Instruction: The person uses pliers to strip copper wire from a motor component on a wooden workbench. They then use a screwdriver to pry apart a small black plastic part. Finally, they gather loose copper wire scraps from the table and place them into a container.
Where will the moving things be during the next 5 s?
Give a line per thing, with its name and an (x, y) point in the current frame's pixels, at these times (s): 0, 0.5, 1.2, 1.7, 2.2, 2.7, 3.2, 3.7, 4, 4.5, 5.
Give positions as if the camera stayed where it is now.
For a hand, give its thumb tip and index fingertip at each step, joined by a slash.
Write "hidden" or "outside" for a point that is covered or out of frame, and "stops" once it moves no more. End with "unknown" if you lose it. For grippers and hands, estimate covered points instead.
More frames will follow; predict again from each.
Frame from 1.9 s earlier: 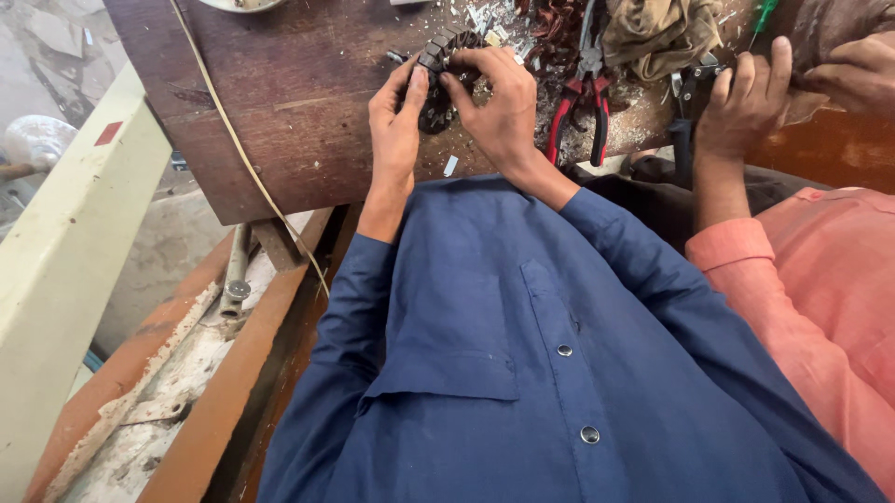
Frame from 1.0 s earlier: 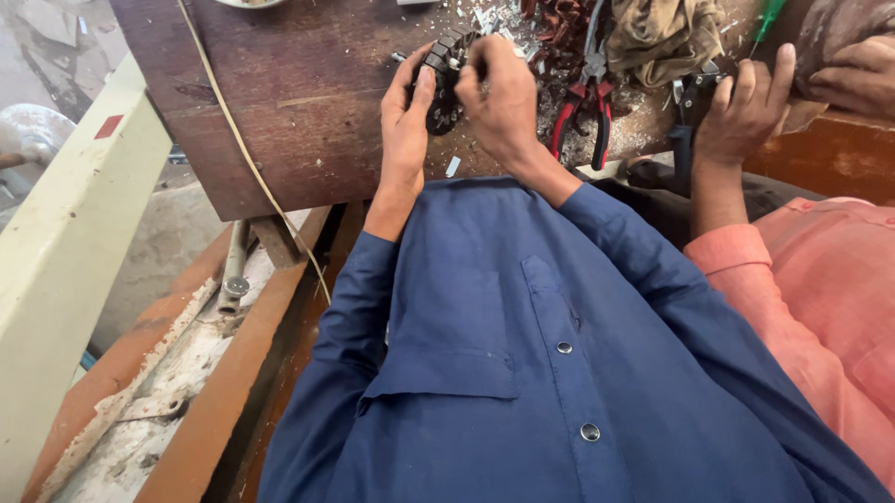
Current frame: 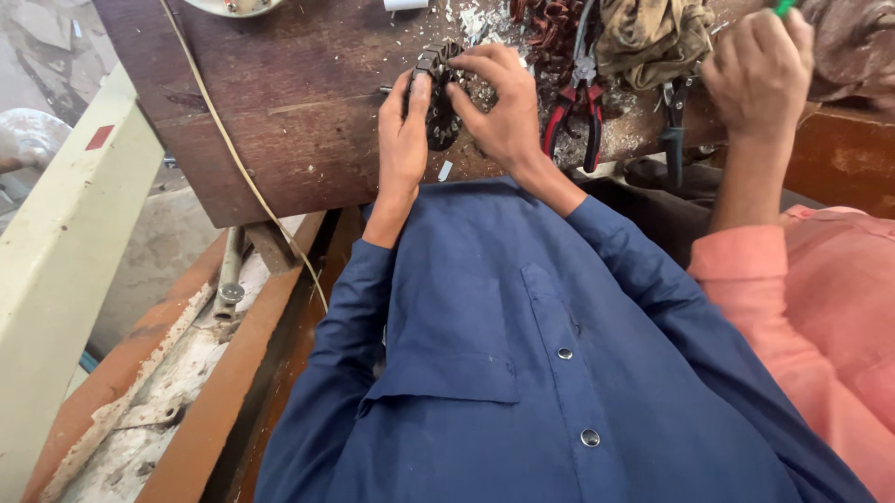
black slotted motor stator: (439, 94) (440, 97) (436, 110) (442, 98) (447, 117) (442, 107) (446, 103) (440, 110) (440, 104) (440, 86) (437, 85)
left hand: (420, 80)/(434, 69) (422, 82)/(427, 64) (418, 85)/(422, 68) (432, 68)/(427, 59) (434, 76)/(424, 70) (433, 75)/(434, 72) (429, 77)/(426, 67) (429, 79)/(432, 74) (446, 72)/(433, 72) (435, 69)/(420, 53) (443, 86)/(422, 54)
right hand: (454, 89)/(456, 60) (446, 74)/(454, 66) (449, 81)/(464, 64) (469, 83)/(483, 56) (455, 82)/(471, 58) (453, 73)/(470, 54) (478, 74)/(495, 61) (448, 74)/(471, 56) (460, 77)/(490, 60) (463, 76)/(472, 53) (450, 72)/(460, 43)

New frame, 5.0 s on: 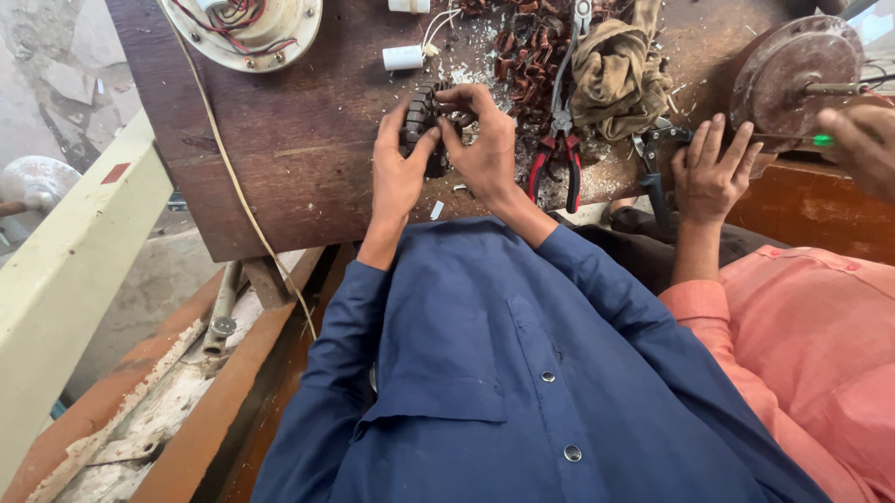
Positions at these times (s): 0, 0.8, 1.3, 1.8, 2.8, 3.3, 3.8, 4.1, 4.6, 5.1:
left hand: (435, 132)/(416, 104) (432, 147)/(417, 112) (430, 149)/(422, 108) (427, 108)/(422, 107) (422, 139)/(422, 123) (422, 140)/(416, 117) (439, 123)/(420, 122) (435, 118)/(418, 125) (442, 112)/(425, 116) (434, 132)/(415, 114)
right hand: (441, 119)/(450, 95) (445, 125)/(463, 102) (447, 119)/(469, 108) (455, 124)/(472, 110) (441, 130)/(453, 115) (443, 127)/(461, 113) (455, 131)/(465, 121) (451, 132)/(459, 126) (451, 133)/(459, 125) (444, 128)/(448, 105)

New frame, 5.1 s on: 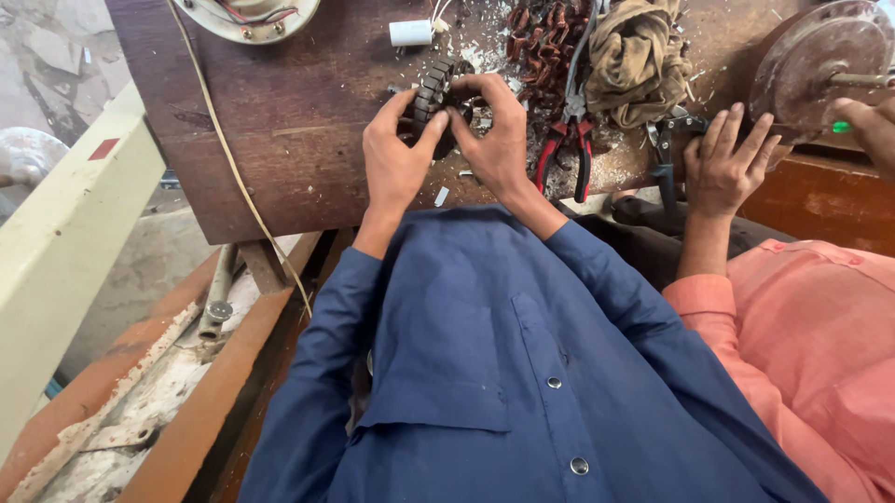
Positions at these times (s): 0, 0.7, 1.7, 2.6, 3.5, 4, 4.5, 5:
left hand: (442, 113)/(423, 93) (443, 119)/(430, 101) (429, 113)/(428, 90) (433, 105)/(430, 80) (434, 102)/(431, 84) (450, 87)/(437, 80) (433, 79)/(423, 78) (428, 101)/(428, 97)
right hand: (453, 110)/(458, 85) (448, 104)/(450, 94) (449, 105)/(458, 89) (450, 96)/(460, 86) (450, 89)/(461, 83) (477, 94)/(499, 99) (453, 104)/(462, 83) (447, 106)/(447, 89)

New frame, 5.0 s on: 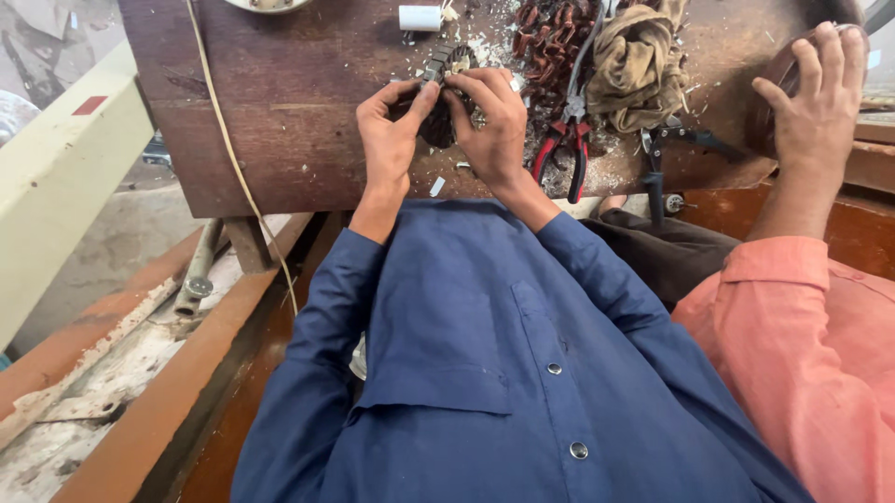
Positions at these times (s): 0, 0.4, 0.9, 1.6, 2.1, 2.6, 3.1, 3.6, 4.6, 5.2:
black slotted motor stator: (443, 98) (441, 100) (442, 94) (440, 99) (443, 98) (441, 104) (442, 108) (442, 120) (449, 116) (453, 115)
left hand: (432, 90)/(431, 86) (431, 89)/(432, 81) (425, 83)/(428, 73) (434, 91)/(436, 84) (435, 89)/(432, 64) (434, 94)/(437, 77) (433, 92)/(437, 70) (438, 87)/(437, 88) (441, 81)/(442, 76) (442, 80)/(444, 82)
right hand: (450, 96)/(453, 78) (448, 93)/(451, 84) (474, 86)/(483, 80) (452, 87)/(457, 75) (475, 77)/(483, 76) (455, 86)/(462, 71) (470, 80)/(478, 82) (454, 105)/(466, 93) (463, 94)/(471, 92) (463, 96)/(469, 92)

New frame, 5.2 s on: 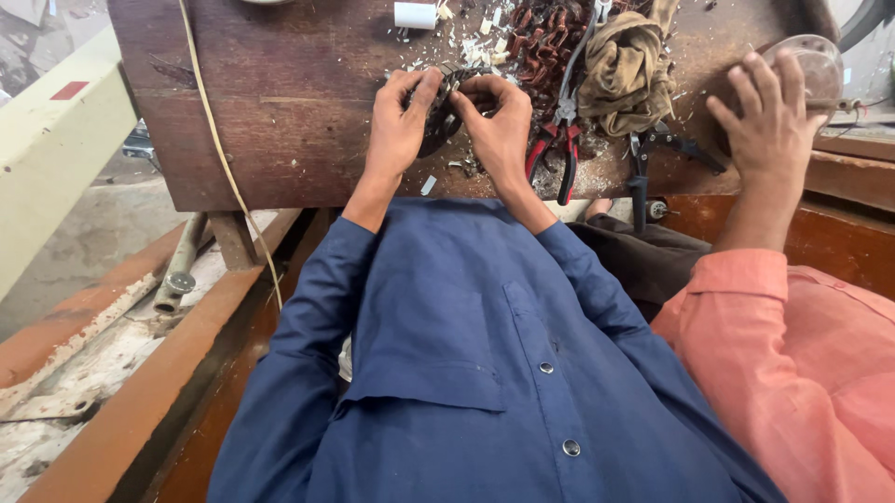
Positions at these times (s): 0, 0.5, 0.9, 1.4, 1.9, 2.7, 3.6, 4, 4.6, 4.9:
right hand: (455, 94)/(462, 90) (456, 93)/(463, 93) (456, 92)/(461, 88) (459, 86)/(461, 88) (471, 98)/(481, 102) (457, 93)/(461, 91) (470, 91)/(480, 104) (462, 94)/(466, 93) (471, 85)/(472, 88) (480, 91)/(481, 98)

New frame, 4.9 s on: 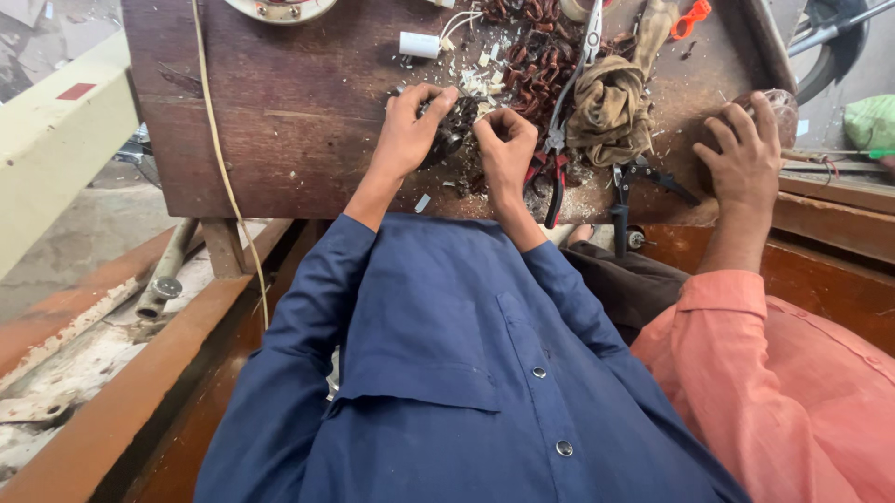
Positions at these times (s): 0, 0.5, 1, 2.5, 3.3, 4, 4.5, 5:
left hand: (450, 94)/(445, 96) (454, 92)/(446, 99) (459, 94)/(444, 100) (463, 86)/(447, 90) (437, 87)/(440, 93) (440, 75)/(438, 82) stops
right hand: (477, 118)/(478, 125) (461, 122)/(468, 118) (464, 122)/(470, 117) (470, 112)/(478, 107) (471, 116)/(476, 112) (474, 108)/(487, 98) (477, 113)/(485, 112) (476, 118)/(483, 118)

